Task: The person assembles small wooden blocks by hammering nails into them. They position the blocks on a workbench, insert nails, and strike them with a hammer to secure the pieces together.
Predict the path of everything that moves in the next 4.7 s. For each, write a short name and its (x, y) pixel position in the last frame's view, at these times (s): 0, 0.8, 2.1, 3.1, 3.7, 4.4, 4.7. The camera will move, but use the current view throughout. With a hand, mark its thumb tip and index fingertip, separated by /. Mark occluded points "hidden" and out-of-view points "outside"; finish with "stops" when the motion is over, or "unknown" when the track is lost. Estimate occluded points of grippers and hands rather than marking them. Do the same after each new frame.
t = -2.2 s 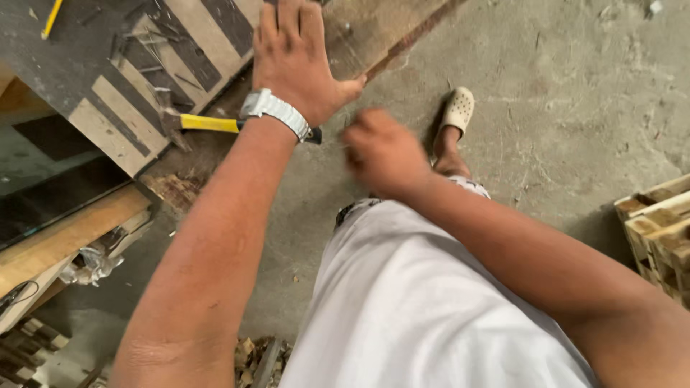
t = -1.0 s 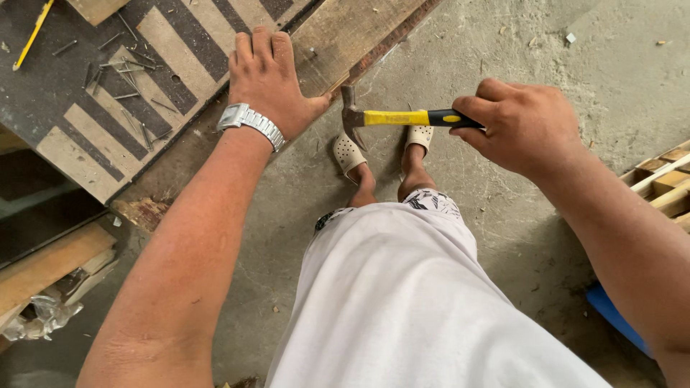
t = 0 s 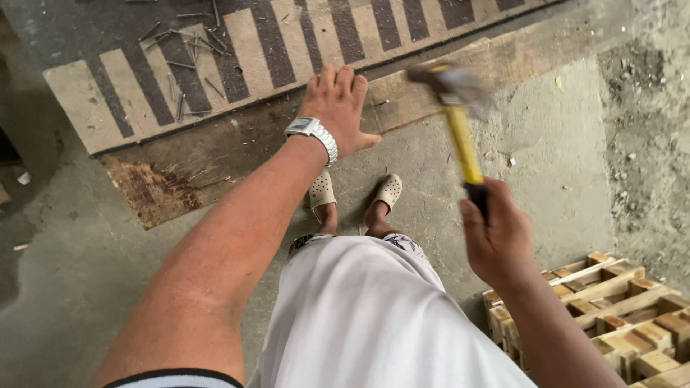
yellow-handled claw hammer: (463, 145) (414, 133) (456, 139) (523, 289) (508, 275) (495, 277) (490, 277)
left hand: (376, 140)/(357, 73) (360, 139)/(340, 76) (364, 143)/(349, 81) (408, 184)/(360, 127) (399, 186)/(351, 132) (386, 184)/(341, 131) (376, 184)/(342, 135)
right hand: (469, 209)/(476, 196) (429, 191)/(436, 193) (441, 188)/(454, 183) (523, 315)/(531, 317) (511, 300)/(520, 303) (501, 303)/(510, 307) (498, 303)/(506, 305)

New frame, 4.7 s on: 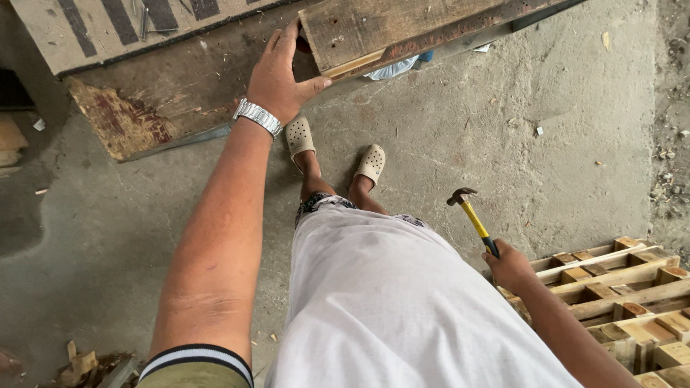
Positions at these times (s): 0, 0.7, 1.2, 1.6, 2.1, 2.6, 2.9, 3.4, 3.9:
yellow-handled claw hammer: (474, 221) (471, 210) (472, 205) (478, 207) (470, 183) (447, 152) (424, 105) (377, 33) (364, 56)
handful of metal nails: hidden (299, 141) (292, 124) (271, 85) (301, 97) (285, 35) (303, 20) stops
left hand: (329, 84)/(290, 21) (287, 127)/(288, 119) (278, 107)/(282, 104) (259, 74)/(269, 50) (294, 82)/(309, 69) (300, 25)/(301, 21) (306, 24)/(308, 21) (297, 23)/(293, 22) (301, 26)/(297, 23)
right hand: (484, 255)/(493, 258) (484, 244)/(494, 247) (484, 240)/(495, 243) (490, 241)/(502, 245) (484, 219)/(496, 224) (461, 195)/(470, 191) (438, 155)/(446, 147) (385, 97)/(394, 82) (384, 106)/(395, 101)

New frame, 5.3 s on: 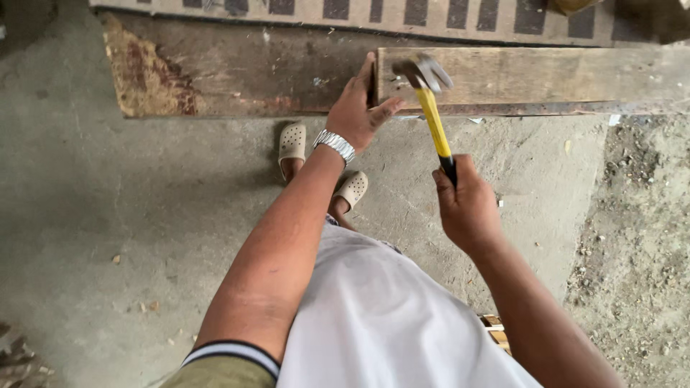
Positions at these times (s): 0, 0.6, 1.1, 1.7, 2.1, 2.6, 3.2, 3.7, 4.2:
yellow-handled claw hammer: (434, 124) (678, 173) (485, 131) (515, 129) (507, 158) (500, 284) (473, 286) (524, 295) (512, 303)
long weathered wooden plank: (534, 75) (534, 75) (534, 75) (534, 75) (534, 75) (550, 47) (531, 41) (528, 52) (523, 56)
left hand: (401, 107)/(368, 51) (413, 104)/(376, 47) (420, 108)/(382, 51) (442, 116)/(404, 67) (470, 97)/(428, 34) (630, 81)/outside (602, 99)/(653, 30) (596, 114)/(648, 51) (597, 123)/(646, 54)
right hand: (447, 177)/(455, 179) (552, 170)/(552, 166) (477, 160)/(486, 160) (512, 181)/(520, 170) (516, 210)/(521, 206) (488, 305)/(491, 307) (461, 305)/(460, 308) (513, 312)/(510, 314) (504, 323)/(501, 325)

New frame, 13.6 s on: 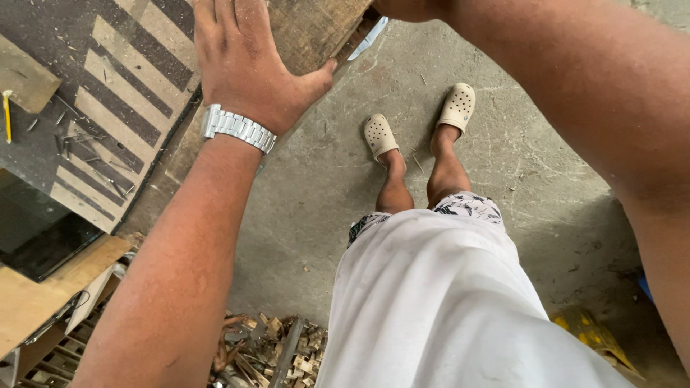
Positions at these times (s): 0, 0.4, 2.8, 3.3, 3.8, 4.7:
yellow-handled claw hammer: hidden hidden hidden outside outside (545, 88)
long weathered wooden plank: (313, 30) (308, 47) outside stops
handful of metal nails: hidden hidden hidden (266, 160) (367, 210) (282, 59)
left hand: (320, 70)/outside (318, 73)/(253, 4) (238, 31)/outside (240, 139)/(232, 118) (342, 186)/(354, 176) (293, 55)/(286, 54)

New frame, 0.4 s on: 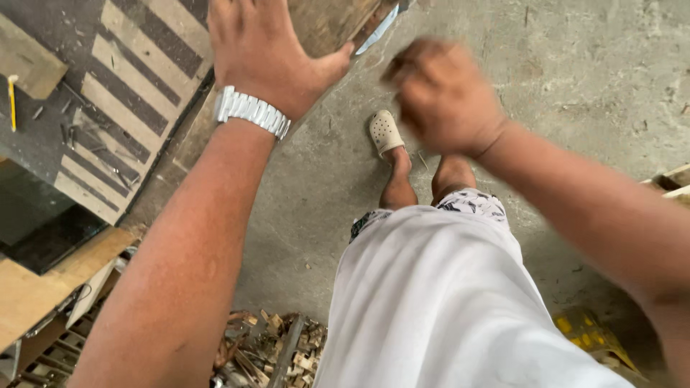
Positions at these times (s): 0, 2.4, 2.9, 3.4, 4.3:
yellow-handled claw hammer: hidden hidden outside outside (605, 45)
long weathered wooden plank: (329, 22) outside stops
handful of metal nails: hidden hidden (293, 128) (396, 187) (316, 13)
left hand: (339, 49)/outside outside (266, 104)/(259, 80) (371, 159)/(383, 149) (328, 9)/(320, 8)
right hand: (405, 95)/(378, 72) outside outside outside (663, 154)/(657, 96)

